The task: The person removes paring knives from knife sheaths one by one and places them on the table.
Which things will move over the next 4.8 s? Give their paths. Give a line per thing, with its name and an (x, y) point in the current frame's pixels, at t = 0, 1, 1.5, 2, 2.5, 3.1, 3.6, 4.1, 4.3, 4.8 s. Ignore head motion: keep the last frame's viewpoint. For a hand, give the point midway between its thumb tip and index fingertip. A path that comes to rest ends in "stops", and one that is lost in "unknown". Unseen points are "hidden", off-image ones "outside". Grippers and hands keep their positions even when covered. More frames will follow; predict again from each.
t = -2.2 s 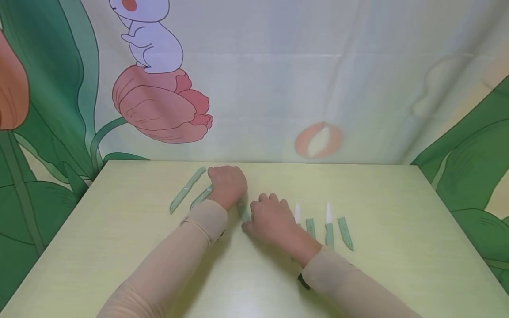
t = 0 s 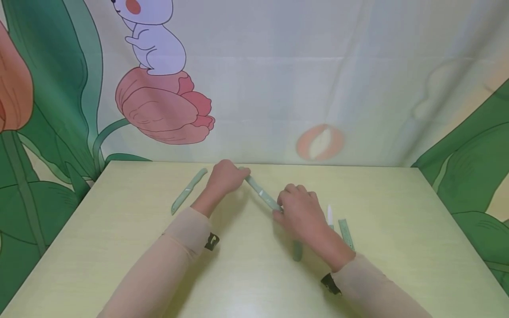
green-handled paring knife: (258, 189) (267, 194) (269, 199) (270, 202) (272, 204) (272, 205) (273, 205) (272, 205) (270, 206) (268, 209)
green knife sheath: (271, 203) (285, 203) (289, 205) (290, 205) (292, 205) (293, 206) (293, 205) (293, 205) (292, 206) (288, 209)
left hand: (238, 174) (243, 180) (245, 187) (246, 192) (248, 195) (248, 198) (247, 193) (252, 193) (255, 197) (258, 204)
right hand: (270, 204) (283, 202) (285, 203) (288, 203) (288, 202) (288, 203) (289, 202) (288, 202) (287, 203) (284, 205)

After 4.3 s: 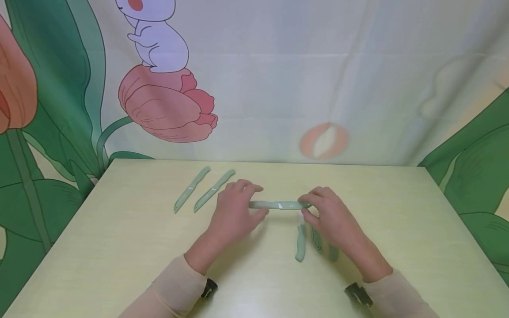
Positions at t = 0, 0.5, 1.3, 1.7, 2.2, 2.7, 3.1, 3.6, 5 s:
green-handled paring knife: (274, 205) (271, 208) (271, 209) (272, 210) (275, 214) (278, 218) stops
green knife sheath: (295, 205) (291, 208) (291, 209) (291, 210) (294, 215) (294, 219) stops
left hand: (258, 195) (261, 203) (259, 205) (260, 206) (262, 210) (265, 213) stops
right hand: (290, 202) (288, 204) (287, 205) (288, 206) (280, 207) (278, 214) stops

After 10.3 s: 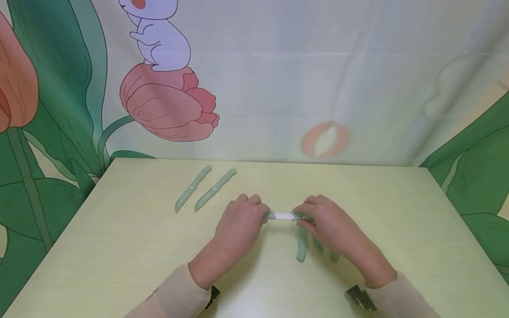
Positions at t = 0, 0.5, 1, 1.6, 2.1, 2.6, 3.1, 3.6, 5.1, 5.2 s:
green-handled paring knife: (270, 216) (269, 215) (269, 214) (268, 214) (267, 214) (264, 212) (263, 211) (263, 209) (268, 215) (270, 215)
green knife sheath: (306, 217) (307, 216) (308, 216) (308, 216) (309, 215) (311, 213) (311, 213) (311, 212) (293, 229) (292, 230)

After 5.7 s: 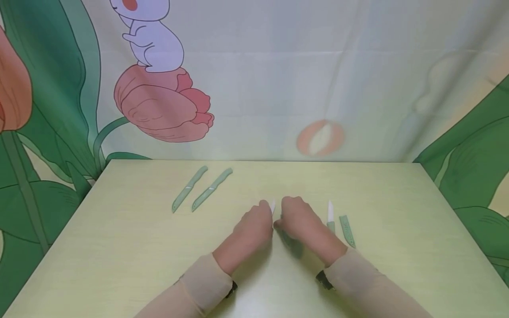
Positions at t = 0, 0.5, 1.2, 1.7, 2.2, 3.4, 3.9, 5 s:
green-handled paring knife: (271, 215) hidden hidden hidden (269, 230) stops
left hand: (260, 213) (266, 213) (268, 212) (263, 214) (257, 209) (231, 185) (222, 175) (223, 168)
right hand: (272, 216) (274, 214) (276, 213) (275, 212) (273, 206) (267, 208) (264, 207) (263, 210)

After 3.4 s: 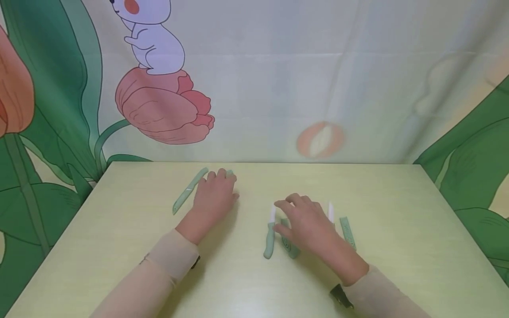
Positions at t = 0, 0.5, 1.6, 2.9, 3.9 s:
green-handled paring knife: (216, 186) (216, 186) hidden (229, 198) (240, 198)
green knife sheath: hidden hidden hidden (232, 215) (247, 213)
left hand: (231, 186) (223, 176) (223, 170) (226, 180) (230, 185)
right hand: (267, 209) (264, 208) (263, 211) (248, 206) (249, 215)

